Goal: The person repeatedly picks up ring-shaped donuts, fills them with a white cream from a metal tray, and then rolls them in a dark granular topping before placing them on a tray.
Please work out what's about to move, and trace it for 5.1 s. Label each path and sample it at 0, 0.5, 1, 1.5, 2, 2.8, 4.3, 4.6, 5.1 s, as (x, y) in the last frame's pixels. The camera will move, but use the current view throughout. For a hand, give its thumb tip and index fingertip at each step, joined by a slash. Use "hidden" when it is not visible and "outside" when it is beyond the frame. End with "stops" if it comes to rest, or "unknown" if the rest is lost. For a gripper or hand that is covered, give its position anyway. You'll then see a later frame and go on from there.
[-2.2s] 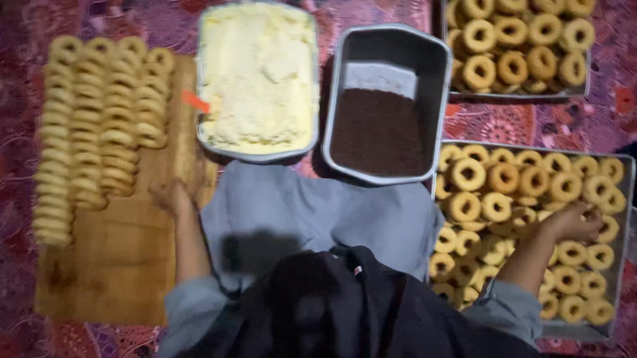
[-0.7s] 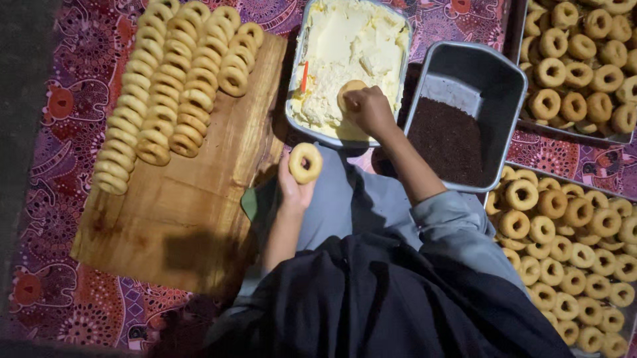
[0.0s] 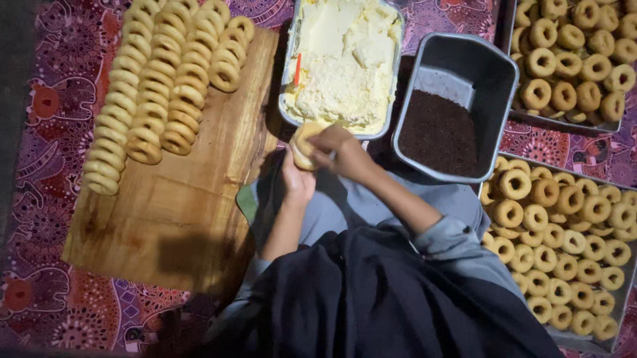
ring donut: (303, 156) (347, 156) (433, 142) (441, 142) (585, 228) outside hidden hidden hidden
ring donut: (310, 138) (370, 135) (452, 156) (437, 133) (595, 219) outside hidden hidden hidden
ring donut: (176, 143) (176, 143) (176, 143) (176, 143) hidden hidden (309, 172) (303, 174) (312, 150)
ring donut: (180, 131) (180, 131) (180, 131) (180, 131) hidden hidden (322, 164) (310, 165) (347, 101)
left hand: (286, 146)/(302, 134) (333, 152)/(346, 142) (430, 147)/(430, 141) (424, 139)/(434, 134) (395, 151)/(397, 145) (252, 199)/(251, 199) (306, 172)/(295, 162) (289, 160)/(298, 157) (290, 143)/(310, 137)
right hand: (322, 146)/(320, 131) (374, 156)/(374, 141) (468, 160)/(465, 155) (464, 145)/(482, 134) (607, 232)/(600, 224) outside (334, 155)/(333, 151) (313, 190)/(313, 171) (341, 124)/(337, 111)

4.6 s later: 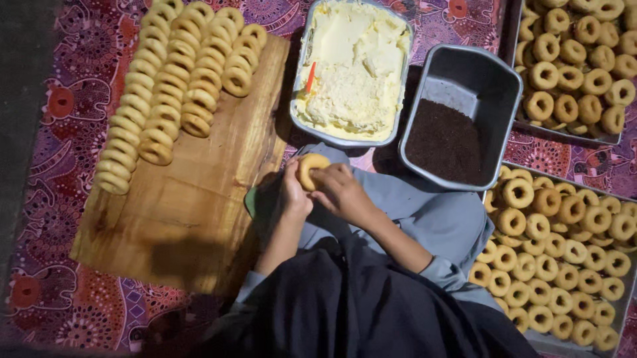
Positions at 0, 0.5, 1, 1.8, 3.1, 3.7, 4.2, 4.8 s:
ring donut: (308, 176) (319, 148) (318, 145) (373, 158) (601, 242) hidden hidden hidden
ring donut: (316, 167) (358, 100) (330, 125) (410, 145) (610, 235) (594, 260) hidden hidden
ring donut: (236, 83) (236, 83) (236, 83) (236, 83) (236, 83) (236, 83) (263, 110) (311, 176)
ring donut: (240, 68) (240, 68) (240, 68) (240, 68) (240, 68) (240, 68) (257, 100) (323, 154)
left hand: (295, 161)/(303, 159) (296, 145)/(316, 139) (304, 139)/(319, 129) (347, 149)/(361, 141) (420, 159)/(418, 147) (235, 110)/(199, 103) (259, 99)/(247, 101) (298, 158)/(303, 156)
right hand: (318, 193)/(319, 174) (349, 128)/(345, 115) (341, 139)/(338, 127) (382, 169)/(382, 157) (572, 237)/(572, 240) (578, 260)/(601, 278) (467, 167)/(476, 161) (326, 167)/(329, 149)

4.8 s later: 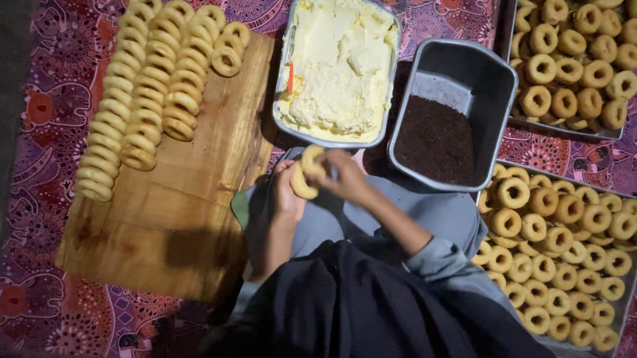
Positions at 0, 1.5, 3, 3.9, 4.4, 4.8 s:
ring donut: (303, 182) (315, 149) (558, 231) hidden hidden hidden
ring donut: (314, 161) (343, 137) (570, 224) (553, 244) hidden hidden
ring donut: (178, 129) (178, 129) (178, 129) (178, 129) (211, 148) (251, 186)
ring donut: (180, 117) (180, 117) (180, 117) (180, 117) (212, 143) (324, 183)
left hand: (289, 165)/(295, 162) (299, 148)/(316, 138) (431, 156)/(426, 133) (183, 113)/(143, 110) (219, 150)/(204, 158) (236, 174)/(239, 170)
right hand: (317, 174)/(320, 156) (341, 158)/(339, 143) (559, 237)/(569, 229) (567, 243)/(591, 248) (364, 156)/(366, 146) (336, 172)/(334, 171)

